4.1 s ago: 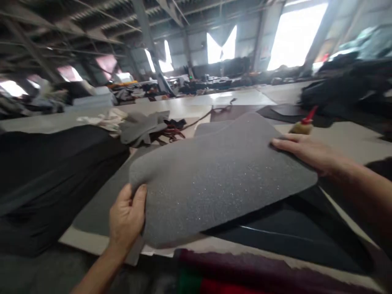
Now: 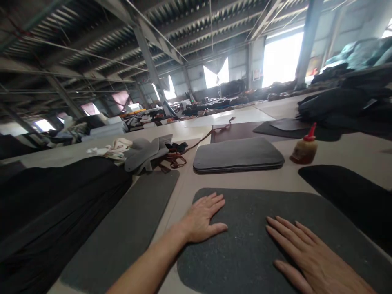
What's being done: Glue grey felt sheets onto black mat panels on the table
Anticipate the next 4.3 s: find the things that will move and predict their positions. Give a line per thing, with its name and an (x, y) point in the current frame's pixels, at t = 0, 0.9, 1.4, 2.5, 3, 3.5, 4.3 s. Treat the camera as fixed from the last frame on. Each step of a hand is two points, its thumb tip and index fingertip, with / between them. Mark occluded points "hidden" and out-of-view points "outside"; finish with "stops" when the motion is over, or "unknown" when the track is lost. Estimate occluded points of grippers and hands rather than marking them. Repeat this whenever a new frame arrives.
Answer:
grey felt sheet: (263, 241) (263, 241) (263, 241) (263, 241) (263, 241) (254, 159) (233, 152)
black mat panel: hidden hidden hidden hidden hidden (263, 198) (232, 166)
left hand: (227, 229)/(226, 201) (236, 276)/(250, 261) (235, 270)/(246, 259) (222, 287)/(224, 236) unknown
right hand: (275, 262)/(264, 227) (273, 273)/(256, 232) (228, 222)/(217, 207) (321, 259)/(312, 222) unknown

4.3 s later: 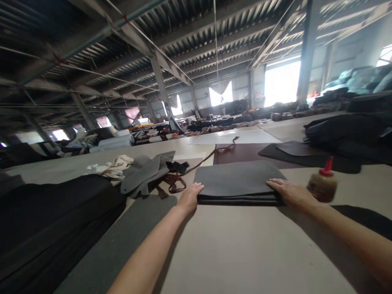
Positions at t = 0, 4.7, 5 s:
grey felt sheet: (238, 179) (241, 187) (241, 187)
left hand: (197, 195)/(205, 188) (185, 288)/(180, 266) (182, 285)/(176, 262)
right hand: (282, 190)/(266, 184) outside outside

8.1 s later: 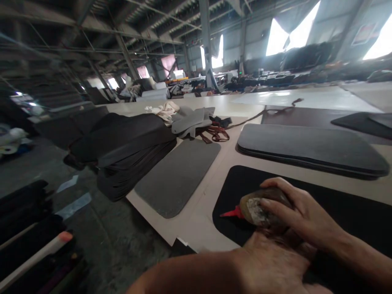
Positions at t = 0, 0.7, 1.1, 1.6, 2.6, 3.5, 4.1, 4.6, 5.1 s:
glue bottle with red nozzle: (260, 207) (258, 216) (252, 190) (257, 163) (259, 180) (307, 166) outside outside hidden
left hand: outside/(330, 235) outside/(328, 242) outside/(319, 242) outside/(318, 244) outside/(319, 244) outside/(320, 243) (294, 244)/(292, 222) (277, 219)/(263, 192) (278, 220)/(263, 188)
right hand: (263, 197)/(261, 190) (261, 217)/(253, 208) (260, 189)/(253, 183) (258, 159)/(257, 155) (261, 178)/(257, 173) (305, 159)/(304, 156) outside outside unknown

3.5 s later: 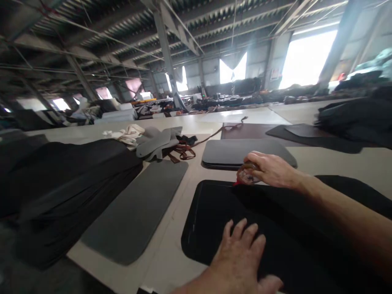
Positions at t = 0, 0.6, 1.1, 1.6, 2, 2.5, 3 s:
glue bottle with red nozzle: (247, 174) (338, 185) (356, 192) outside outside (363, 289) (240, 241)
left hand: (289, 289)/(268, 238) (252, 246)/(249, 225) (238, 227)/(226, 202) (239, 226)/(226, 199) (240, 227)/(226, 201) (228, 208)/(225, 196) (222, 204)/(226, 199)
right hand: (247, 168)/(246, 165) (342, 179)/(338, 174) (360, 185)/(356, 181) outside outside (370, 285)/(351, 262) (239, 237)/(236, 225)

